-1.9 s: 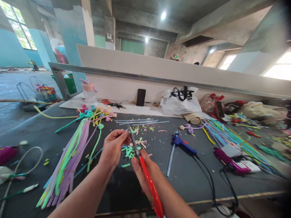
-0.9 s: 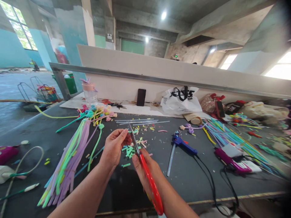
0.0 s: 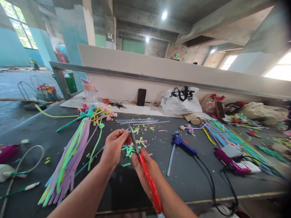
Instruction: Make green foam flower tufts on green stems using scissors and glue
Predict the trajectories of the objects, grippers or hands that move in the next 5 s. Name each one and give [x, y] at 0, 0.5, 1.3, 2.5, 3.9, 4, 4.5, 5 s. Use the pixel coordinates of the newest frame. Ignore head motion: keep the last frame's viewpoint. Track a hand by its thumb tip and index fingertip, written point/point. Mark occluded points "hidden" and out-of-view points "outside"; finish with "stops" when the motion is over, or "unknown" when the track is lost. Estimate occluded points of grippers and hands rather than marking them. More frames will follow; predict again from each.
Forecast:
scissors with red and yellow handles: [143, 162] [145, 161] [154, 141] [152, 140] stops
left hand: [130, 131]/[129, 134] [125, 129]/[125, 132] [122, 128]/[118, 128] [102, 171]/[111, 172] [46, 189]/[53, 180] [44, 189]/[51, 181] [43, 191]/[48, 184] unknown
right hand: [133, 153]/[132, 156] [137, 153]/[136, 162] [150, 140]/[152, 135] [152, 140]/[151, 131] [58, 200]/[59, 173] [56, 202]/[59, 173] [51, 214]/[52, 183] [55, 216]/[48, 195]

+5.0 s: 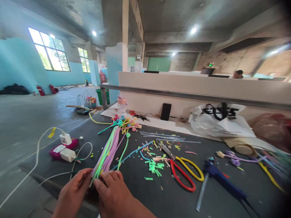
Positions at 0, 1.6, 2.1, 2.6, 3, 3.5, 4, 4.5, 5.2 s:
long green pipe cleaner: hidden hidden hidden [170, 127] [175, 128] [155, 132] [156, 134] [154, 132] [153, 133]
right hand: [96, 202]/[94, 182] [101, 191]/[98, 183] [100, 197]/[95, 184] [170, 147]/[167, 135] [175, 146]/[174, 147] [169, 150]/[165, 156] [166, 154]/[165, 156] [168, 156]/[167, 161] [167, 156]/[167, 159]

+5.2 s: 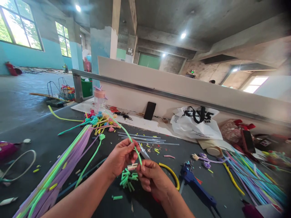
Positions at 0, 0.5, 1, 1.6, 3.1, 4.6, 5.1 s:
long green pipe cleaner: [129, 136] [126, 143] [132, 152] [131, 141] [119, 164] [115, 168] [114, 168]
left hand: [136, 143]/[137, 145] [142, 150]/[145, 153] [149, 158]/[153, 161] [143, 150]/[145, 155] [144, 162]/[149, 157] [144, 157]/[147, 156] [143, 159]/[144, 161]
right hand: [141, 167]/[141, 170] [156, 154]/[153, 154] unknown

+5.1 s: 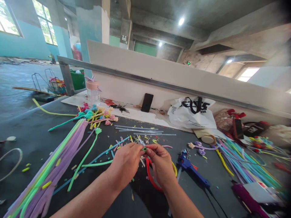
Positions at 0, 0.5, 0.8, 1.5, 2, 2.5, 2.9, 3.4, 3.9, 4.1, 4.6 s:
long green pipe cleaner: [112, 162] [112, 161] [111, 160] [111, 157] [112, 156] [112, 156] [111, 154] [113, 152] [111, 148] [142, 144] [145, 159]
left hand: [142, 151]/[143, 153] [140, 150]/[141, 155] [139, 151]/[140, 156] [139, 154]/[140, 158] [139, 153]/[144, 156] [136, 154]/[142, 156] [140, 153]/[146, 154] [144, 154]/[147, 155] [143, 154]/[146, 156] [139, 145]/[145, 140] [148, 162]/[158, 162]
right hand: [146, 150]/[147, 148] [144, 150]/[144, 150] [144, 149]/[145, 151] [145, 150]/[144, 157] [146, 149]/[148, 155] [144, 150]/[147, 155] [146, 151]/[146, 155] [148, 152]/[149, 157] [147, 155]/[147, 160] [162, 151]/[160, 152] [173, 141]/[173, 144]

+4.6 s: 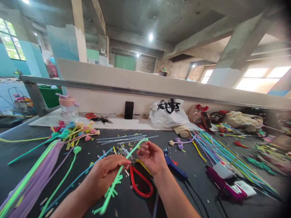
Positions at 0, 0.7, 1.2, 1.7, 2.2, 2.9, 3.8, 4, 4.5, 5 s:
long green pipe cleaner: [122, 167] [125, 160] [118, 148] [129, 159] [120, 152] [129, 157] [128, 157] [128, 157] [129, 158] [123, 164]
left hand: [123, 169]/[132, 166] [117, 153]/[118, 154] [106, 145]/[109, 142] [124, 166]/[125, 175] [123, 155]/[120, 159] [125, 167]/[131, 169] [123, 173]/[131, 171] [122, 172]/[129, 168] [123, 172]/[130, 173] [125, 156]/[122, 161]
right hand: [147, 143]/[148, 145] [129, 182]/[127, 186] [140, 154]/[138, 157] [132, 154]/[133, 153] [127, 158]/[121, 158] [132, 151]/[132, 156] [129, 152]/[129, 154] [130, 152]/[131, 156] [132, 151]/[131, 153] [127, 155]/[128, 156]

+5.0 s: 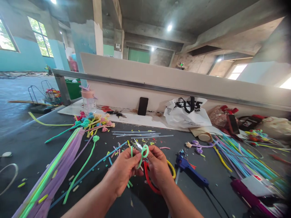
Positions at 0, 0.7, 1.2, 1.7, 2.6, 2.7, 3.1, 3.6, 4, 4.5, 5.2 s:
long green pipe cleaner: [141, 160] [139, 156] [144, 157] [158, 178] [125, 182] [125, 183] [128, 181] [128, 180] [122, 179] [121, 170] [140, 158]
left hand: [144, 152]/[140, 157] [141, 157]/[142, 158] [139, 163]/[143, 160] [149, 176]/[151, 155] [141, 155]/[137, 161] [141, 156]/[136, 162] [138, 157]/[135, 163] [136, 156]/[135, 163] [135, 157]/[132, 163] [137, 157]/[133, 163] [139, 156]/[138, 162]
right hand: [145, 152]/[145, 153] [142, 152]/[143, 158] [150, 149]/[148, 152] [155, 146]/[152, 150] [142, 154]/[141, 160] [141, 154]/[141, 161] [141, 154]/[140, 161] [141, 157]/[136, 155] [141, 160]/[138, 165] [141, 159]/[141, 164] [144, 158]/[145, 157]

